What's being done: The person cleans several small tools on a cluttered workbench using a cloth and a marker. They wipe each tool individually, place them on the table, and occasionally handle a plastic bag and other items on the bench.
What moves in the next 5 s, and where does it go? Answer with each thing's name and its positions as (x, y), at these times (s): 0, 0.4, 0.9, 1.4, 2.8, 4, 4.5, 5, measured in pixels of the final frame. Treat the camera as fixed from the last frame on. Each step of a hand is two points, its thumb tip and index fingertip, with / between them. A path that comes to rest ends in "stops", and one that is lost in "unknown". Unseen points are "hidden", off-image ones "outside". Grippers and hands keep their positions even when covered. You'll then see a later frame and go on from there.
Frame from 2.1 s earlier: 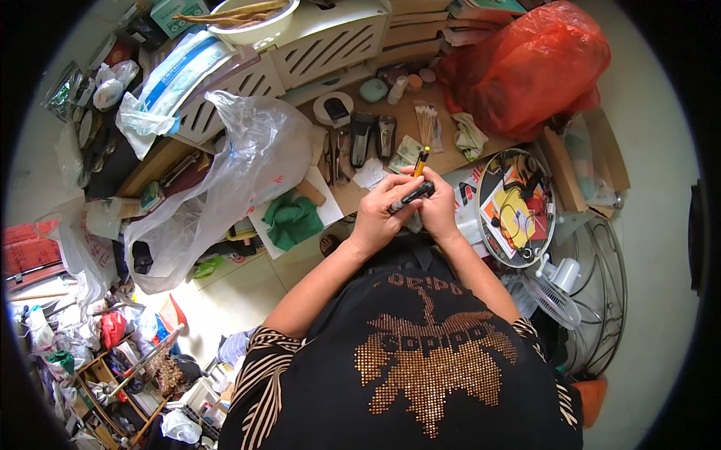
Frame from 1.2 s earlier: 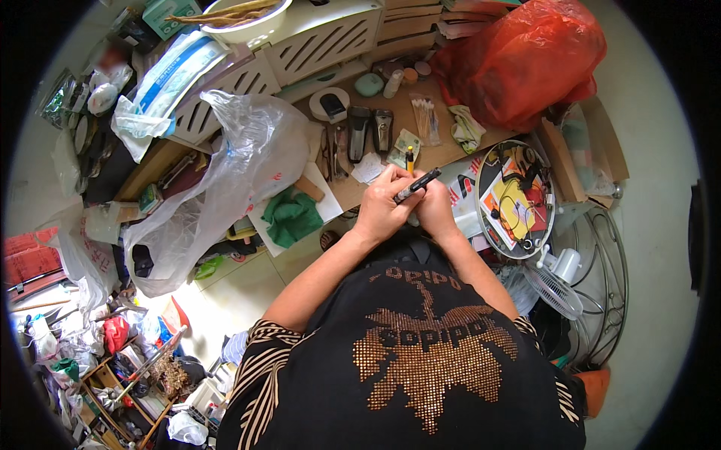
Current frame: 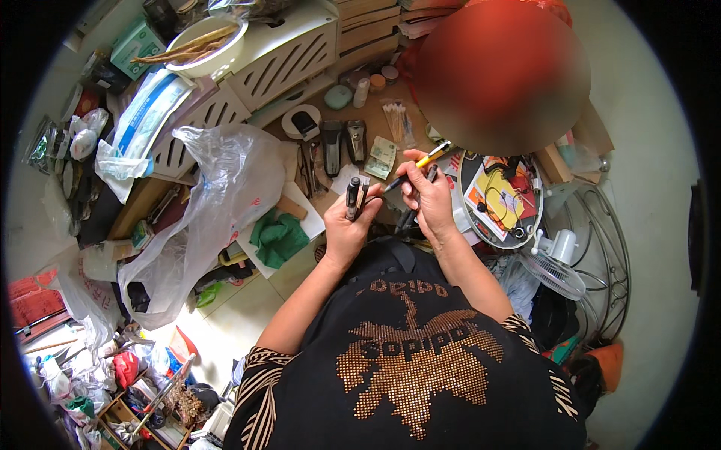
bunch of black pens: (354, 199) (379, 200) (381, 197) (353, 198) (353, 192) (346, 194) (362, 184) (422, 165)
bunch of yellow and grey pens: (419, 166) (396, 172) (406, 170) (425, 195) (469, 196) (512, 158) (523, 146) (486, 150)
left hand: (377, 203)/(376, 190) (393, 204)/(399, 187) (391, 198)/(394, 182) (374, 200)/(376, 196) (371, 186)/(373, 182) (365, 194)/(359, 187) (382, 187)/(375, 179) (445, 174)/(440, 160)
right hand: (411, 164)/(408, 154) (389, 195)/(391, 152) (390, 190)/(395, 151) (437, 156)/(428, 148) (468, 176)/(464, 184) (509, 164)/(515, 157) (518, 144)/(523, 142) (473, 143)/(465, 149)

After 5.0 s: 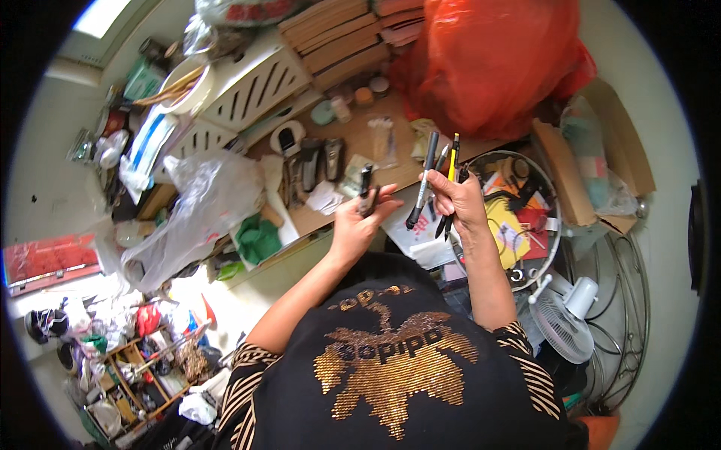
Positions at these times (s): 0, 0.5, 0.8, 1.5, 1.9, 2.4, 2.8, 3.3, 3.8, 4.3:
bunch of black pens: (367, 193) (319, 196) (306, 201) (305, 196) (308, 197) (313, 196) stops
bunch of yellow and grey pens: (449, 180) (369, 198) (347, 198) (355, 190) (345, 194) (346, 192) (348, 193) (344, 190) (347, 187) (350, 188)
left hand: (392, 205)/(393, 188) (349, 203)/(354, 210) (329, 206)/(335, 209) (315, 200)/(322, 198) (318, 202)/(325, 203) (322, 204)/(327, 199) stops
right hand: (430, 171)/(424, 177) (362, 201)/(357, 182) (342, 203)/(335, 187) (341, 190)/(344, 192) (333, 197)/(336, 195) (334, 197)/(336, 195) (337, 199)/(339, 197) (332, 194)/(336, 193) stops

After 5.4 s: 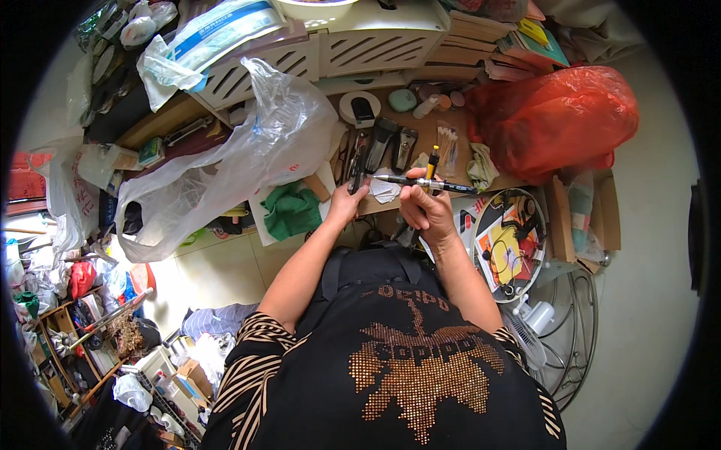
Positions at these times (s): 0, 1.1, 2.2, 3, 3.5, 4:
bunch of black pens: (356, 177) (358, 181) (364, 170) (335, 186) (350, 183) (342, 182)
bunch of yellow and grey pens: (430, 174) (397, 194) (416, 190) (439, 236) (483, 248) (428, 186)
left hand: (367, 187)/(368, 183) (376, 191)/(384, 191) (391, 185)/(394, 181) (344, 171)/(352, 177) (366, 186)/(367, 195) (356, 181)/(361, 190)
right hand: (419, 186)/(408, 172) (381, 202)/(386, 193) (409, 185)/(408, 193) (431, 249)/(434, 255) (477, 255)/(463, 247) (415, 186)/(415, 184)

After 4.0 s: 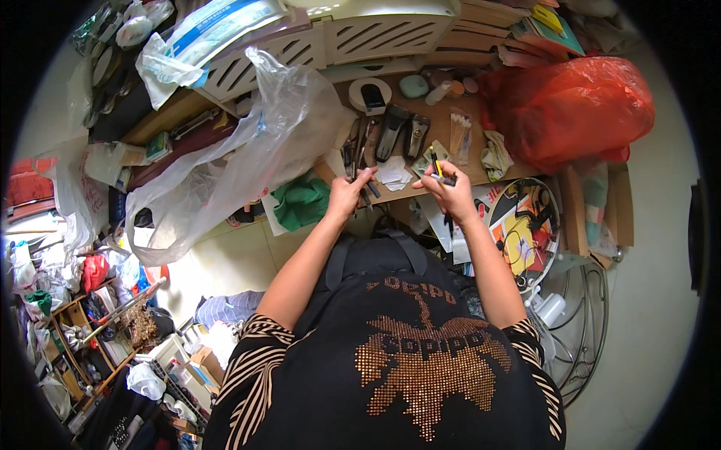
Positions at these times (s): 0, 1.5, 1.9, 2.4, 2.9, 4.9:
bunch of black pens: (353, 170) (368, 176) (368, 174) (354, 174) (358, 184) (381, 190)
bunch of yellow and grey pens: (440, 175) (410, 167) (415, 164) (436, 188) (437, 201) (486, 224)
left hand: (367, 169)/(372, 178) (383, 179)/(383, 177) (382, 180)/(383, 174) (367, 164)/(374, 173) (367, 159)/(382, 170) (384, 167)/(392, 178)
right hand: (428, 175)/(428, 173) (398, 165)/(397, 166) (405, 163)/(405, 162) (420, 185)/(424, 184) (421, 205)/(432, 203) (506, 203)/(491, 203)

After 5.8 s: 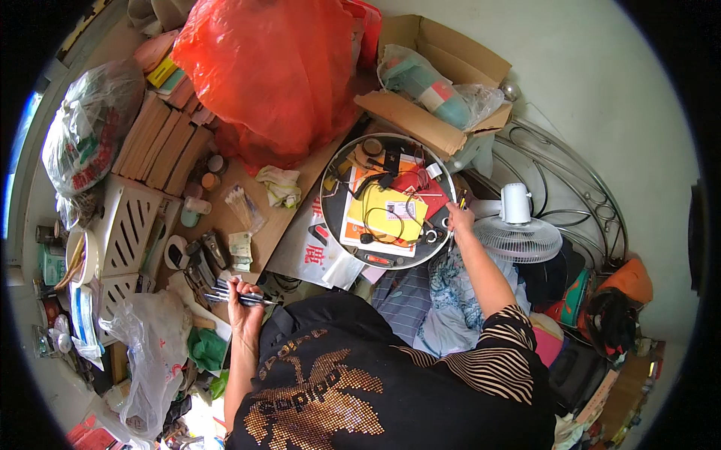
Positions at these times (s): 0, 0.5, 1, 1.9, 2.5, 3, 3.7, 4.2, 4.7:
bunch of black pens: (241, 297) (237, 299) (237, 295) (236, 304) (237, 300) (237, 308) (225, 333) (213, 405) (191, 421)
bunch of yellow and grey pens: (461, 207) (433, 173) (441, 182) (356, 216) (376, 206) (343, 224) (314, 247) (288, 273) (301, 309)
left hand: (225, 281)/(233, 279) (223, 285)/(231, 282) (226, 280)/(235, 277) (223, 290)/(230, 286) (225, 286)/(234, 284) (222, 296)/(230, 292) (216, 326)/(217, 311) (202, 398)/(214, 396) (188, 415)/(195, 412)
right hand: (446, 201)/(449, 205) (423, 176)/(434, 178) (437, 188)/(444, 185) (352, 223)/(361, 219) (365, 211)/(369, 209) (335, 196)/(331, 210) (295, 220)/(297, 232) (287, 285)/(294, 283) (299, 319)/(305, 313)

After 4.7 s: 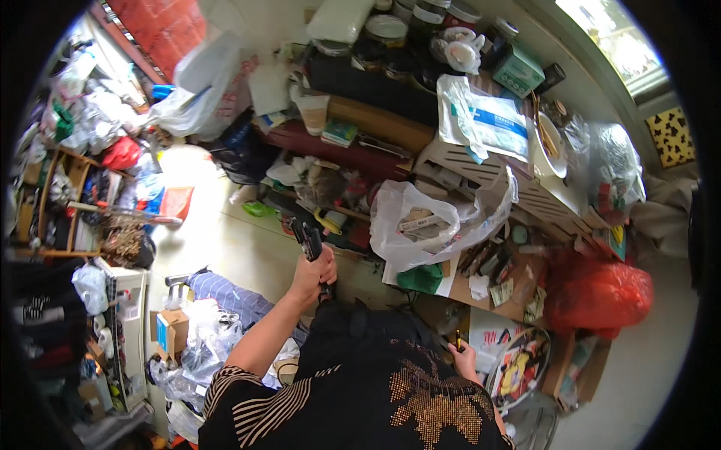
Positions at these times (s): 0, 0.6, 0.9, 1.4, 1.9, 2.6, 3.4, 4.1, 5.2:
bunch of black pens: (311, 247) (474, 213) (408, 256) (433, 238) (448, 235) (290, 99) (159, 58) hidden hidden
bunch of yellow and grey pens: (460, 344) (452, 257) (442, 291) (467, 304) (478, 298) (471, 288) (477, 292) (465, 292) (503, 336)
translucent white plastic bag: (437, 223) (438, 207) (418, 227) (423, 236) (435, 233) (437, 219) (440, 227) (440, 224) (453, 224)
left hand: (331, 250)/(334, 257) (468, 237)/(458, 231) (391, 251)/(386, 246) (423, 245)/(429, 239) (436, 241)/(444, 234) (260, 80)/(283, 81) (174, 52)/(177, 54) (208, 71)/(212, 66) (467, 289)/(472, 299)
right hand: (450, 344)/(452, 346) (446, 268)/(454, 253) (439, 295)/(446, 288) (456, 293)/(461, 295) (467, 287)/(470, 293) (459, 277)/(465, 276) (469, 281)/(471, 284) (459, 283)/(466, 283) (529, 340)/(509, 337)

